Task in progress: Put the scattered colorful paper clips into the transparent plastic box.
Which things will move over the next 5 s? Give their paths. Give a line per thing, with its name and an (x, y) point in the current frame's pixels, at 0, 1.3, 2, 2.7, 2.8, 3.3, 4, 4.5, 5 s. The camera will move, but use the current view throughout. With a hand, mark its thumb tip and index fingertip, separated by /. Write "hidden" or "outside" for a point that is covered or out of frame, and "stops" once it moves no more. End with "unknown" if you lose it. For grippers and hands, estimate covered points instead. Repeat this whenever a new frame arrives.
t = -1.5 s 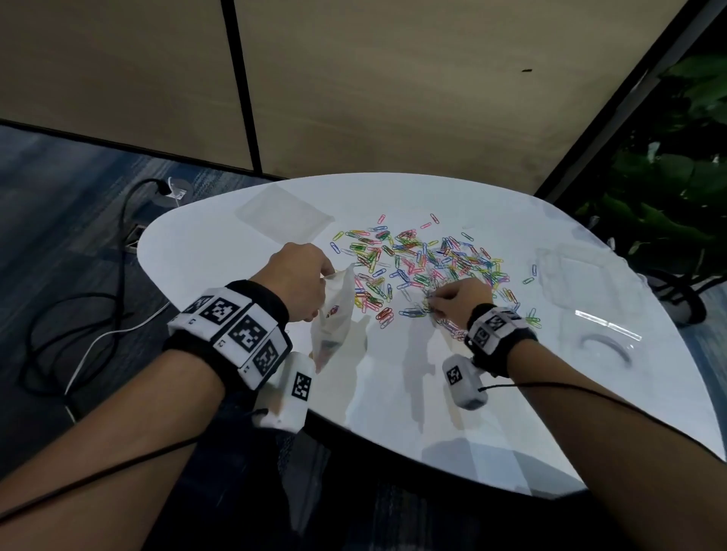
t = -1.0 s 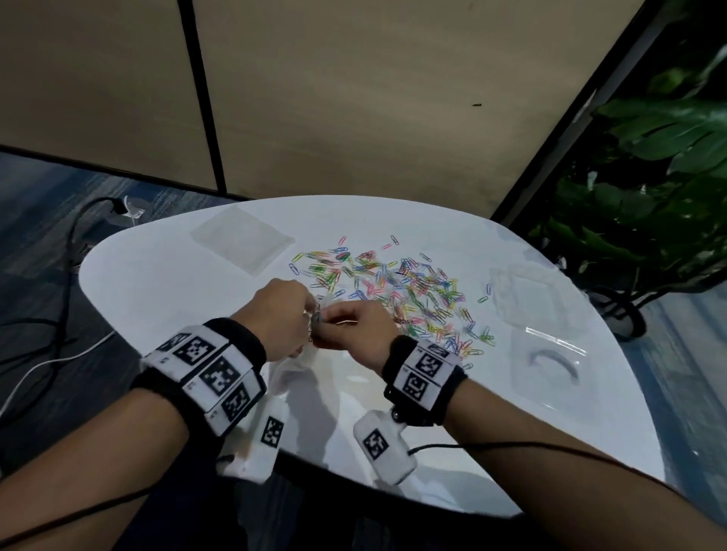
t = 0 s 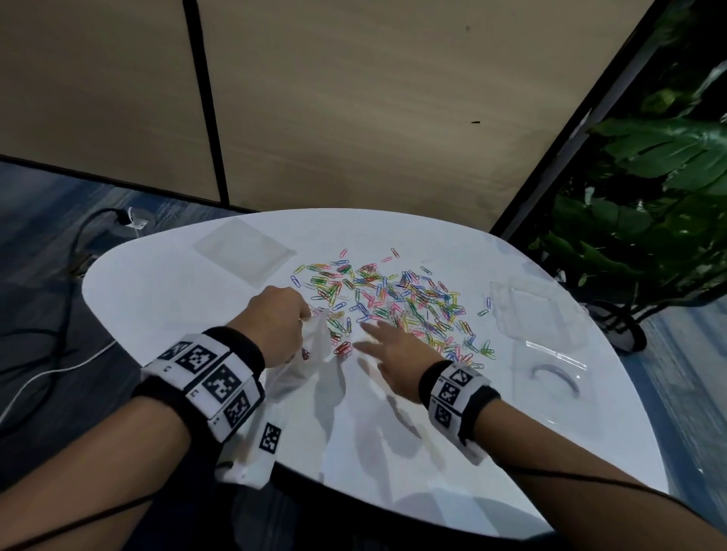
small clear plastic bag: (307, 354) (339, 353) (333, 377) (339, 357) (335, 355) (330, 355) (332, 373) (335, 379) (326, 355)
left hand: (290, 323)/(307, 313) (327, 323)/(343, 325) (333, 335)/(354, 345) (322, 328)/(335, 331) (317, 325)/(330, 328) (311, 323)/(322, 322) (328, 335)/(341, 335) (335, 336)/(349, 328) (306, 331)/(322, 318)
right hand: (384, 360)/(355, 340) (360, 334)/(358, 323) (361, 351)/(347, 354) (438, 404)/(449, 367) (428, 389)/(433, 361) (425, 350)/(423, 353) (357, 342)/(354, 338) (355, 351)/(348, 343) (393, 455)/(367, 422)

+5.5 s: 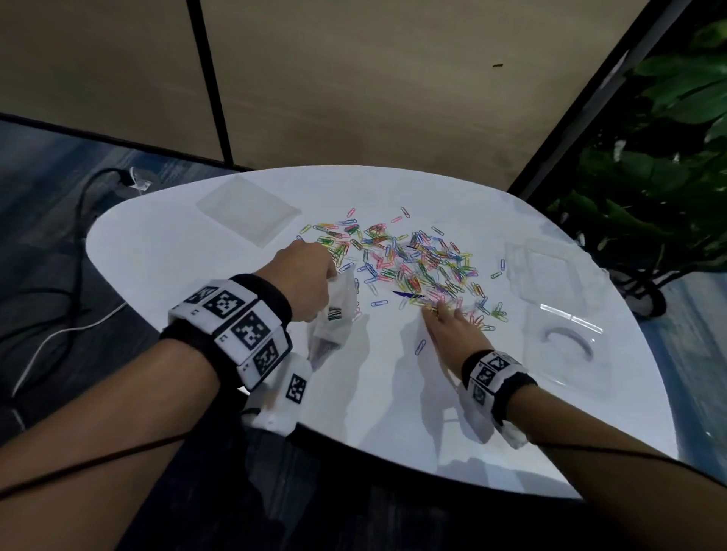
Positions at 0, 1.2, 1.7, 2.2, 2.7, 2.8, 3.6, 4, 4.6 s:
small clear plastic bag: (335, 315) (327, 335) (249, 298) (246, 294) (273, 296) (273, 298) (263, 311) (268, 293) (269, 296)
left hand: (309, 290)/(334, 282) (315, 280)/(336, 288) (222, 265)/(246, 260) (225, 260)/(245, 254) (247, 266)/(267, 260) (252, 268)/(273, 261) (255, 272)/(268, 259) (242, 265)/(257, 256) (246, 266)/(263, 264)
right hand: (446, 342)/(427, 309) (343, 294)/(331, 294) (351, 322)/(354, 294) (347, 288)/(344, 290) (322, 245)/(317, 242) (297, 254)/(288, 250) (298, 291)/(267, 290) (311, 266)/(305, 254) (358, 304)/(351, 295)

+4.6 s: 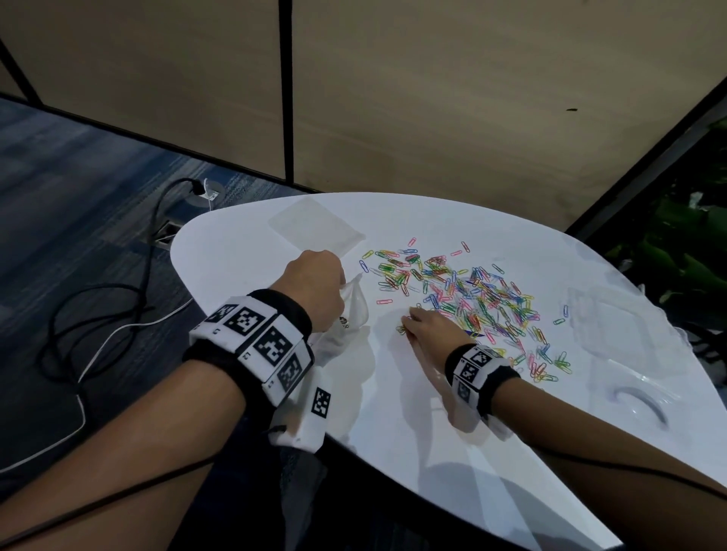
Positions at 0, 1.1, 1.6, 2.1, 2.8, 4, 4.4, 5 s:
small clear plastic bag: (344, 322) (344, 345) (339, 338) (340, 322) (356, 324) (352, 344) (358, 333) (363, 327)
left hand: (328, 290)/(340, 289) (346, 300)/(362, 304) (337, 293)/(350, 291) (323, 292)/(334, 289) (339, 299)/(345, 301) (356, 304)/(372, 301) (351, 298)/(367, 288) (347, 302)/(364, 303)
right hand: (415, 336)/(407, 325) (360, 312)/(350, 308) (360, 297)/(345, 299) (376, 349)/(376, 313) (463, 337)/(463, 340) (373, 321)/(363, 314) (393, 303)/(375, 300) (469, 348)/(460, 317)

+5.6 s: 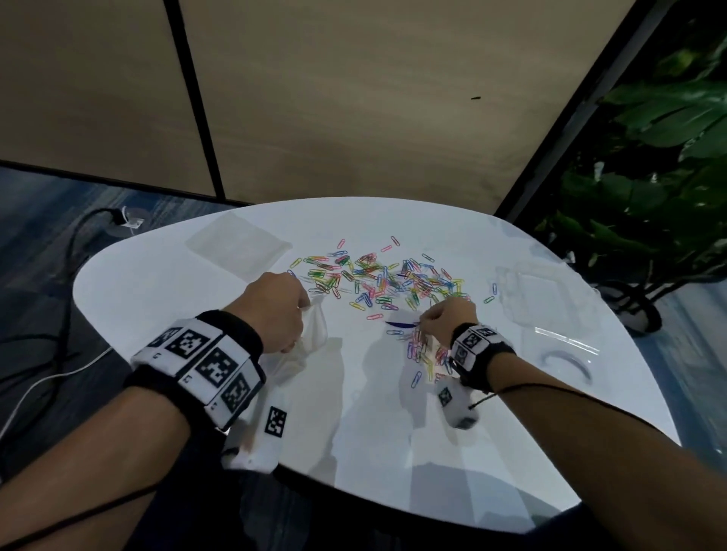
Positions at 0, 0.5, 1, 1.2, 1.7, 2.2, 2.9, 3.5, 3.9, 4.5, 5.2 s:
small clear plastic bag: (304, 340) (356, 353) (367, 353) (359, 346) (351, 342) (355, 342) (361, 356) (361, 337) stops
left hand: (282, 312)/(303, 316) (343, 324)/(361, 324) (352, 319)/(367, 320) (340, 321)/(355, 309) (335, 306)/(347, 312) (346, 308)/(354, 314) (360, 310)/(378, 316) (344, 308)/(363, 304) (344, 304)/(361, 306) (348, 304)/(363, 309) (342, 302)/(349, 301)
right hand: (429, 329)/(430, 332) (387, 320)/(382, 323) (431, 325)/(422, 313) (435, 404)/(464, 348) (416, 338)/(410, 323) (431, 320)/(431, 322) (379, 322)/(369, 315) (454, 317)/(445, 302) (469, 342)/(462, 346) (428, 294)/(423, 295) (450, 393)/(475, 348)

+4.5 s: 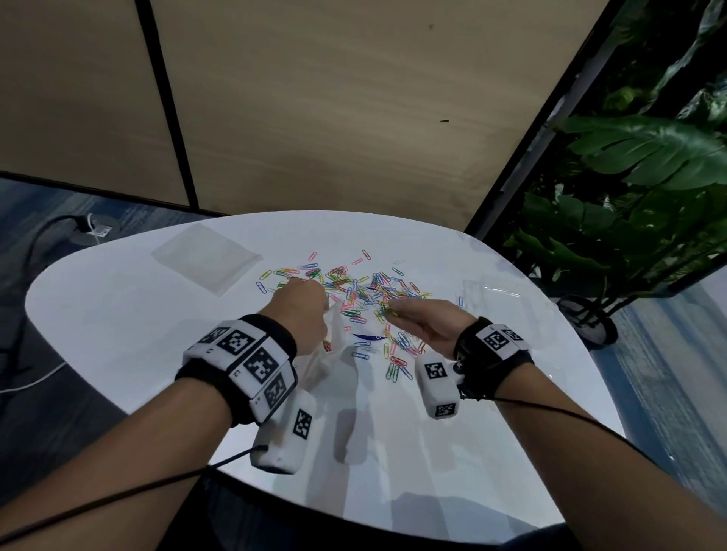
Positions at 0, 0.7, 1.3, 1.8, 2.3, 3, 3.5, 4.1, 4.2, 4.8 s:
small clear plastic bag: (320, 352) (318, 349) (313, 348) (319, 347) (318, 365) (315, 359) (301, 348) stops
left hand: (310, 317)/(325, 321) (304, 315)/(313, 314) (296, 314)/(313, 320) (302, 317)/(322, 313) (321, 316)/(338, 313) (310, 320)/(329, 312) (273, 314)/(296, 306) (272, 314)/(293, 306) (272, 315)/(294, 305) (280, 317)/(299, 304)
right hand: (391, 308)/(388, 309) (413, 404)/(440, 360) (400, 331)/(395, 326) (388, 320)/(388, 320) (335, 338)/(329, 324) (338, 321)/(326, 320) (368, 363)/(386, 332) (377, 323)/(376, 325) (382, 324)/(381, 330) (393, 319)/(393, 330)

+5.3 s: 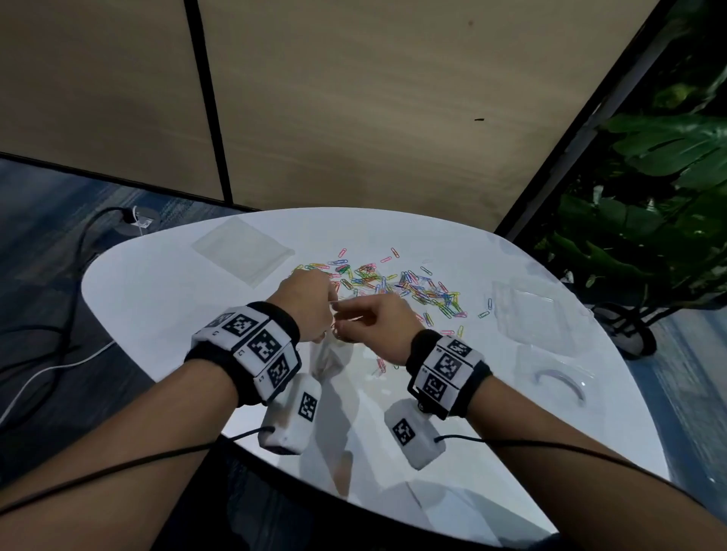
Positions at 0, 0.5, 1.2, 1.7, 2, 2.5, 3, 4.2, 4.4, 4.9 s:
small clear plastic bag: (329, 352) (316, 337) (325, 340) (341, 334) (343, 345) (346, 326) (346, 328) (350, 332) (344, 330) (344, 325)
left hand: (319, 310)/(336, 303) (294, 312)/(315, 297) (308, 306)/(327, 296) (326, 313)/(349, 311) (337, 309)/(352, 311) (327, 294)/(347, 300) (330, 295)/(348, 289) (337, 296)/(355, 294) (330, 299)/(347, 294) (333, 291)/(347, 286)
right hand: (341, 324)/(334, 309) (375, 350)/(405, 324) (393, 313)/(385, 310) (376, 293)/(372, 289) (361, 313)/(353, 309) (445, 286)/(438, 281) (436, 307)/(431, 300) (369, 301)/(358, 293) (425, 285)/(433, 275) (428, 287)/(426, 262)

